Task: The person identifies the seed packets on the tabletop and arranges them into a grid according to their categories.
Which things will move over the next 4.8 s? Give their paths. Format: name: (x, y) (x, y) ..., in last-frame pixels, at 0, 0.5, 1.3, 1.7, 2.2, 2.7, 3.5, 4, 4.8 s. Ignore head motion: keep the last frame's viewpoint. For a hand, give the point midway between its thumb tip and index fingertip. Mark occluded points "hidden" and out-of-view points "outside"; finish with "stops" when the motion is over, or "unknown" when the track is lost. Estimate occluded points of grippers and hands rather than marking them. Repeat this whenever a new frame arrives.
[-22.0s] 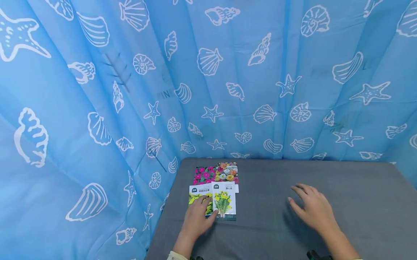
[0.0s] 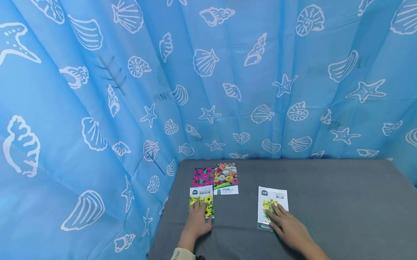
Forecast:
white dandelion seed packet: (272, 209) (280, 211) (285, 213) (289, 213) (292, 214) (295, 215) stops
right hand: (271, 219) (277, 222) (282, 223) (286, 225) (289, 226) (291, 227) stops

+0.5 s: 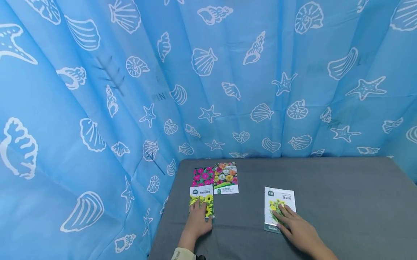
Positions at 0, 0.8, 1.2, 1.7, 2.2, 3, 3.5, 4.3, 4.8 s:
white dandelion seed packet: (280, 210) (286, 212) (289, 212) (292, 213) (295, 214) stops
yellow zinnia seed packet: (201, 202) (201, 202) (201, 203) (201, 203) (201, 203) (203, 204) (204, 205) (207, 206) (210, 207)
left hand: (214, 211) (214, 211) (214, 211) (214, 211) (214, 211) (215, 212) (217, 214) (220, 216) (223, 216)
right hand: (278, 221) (283, 222) (286, 224) (289, 225) stops

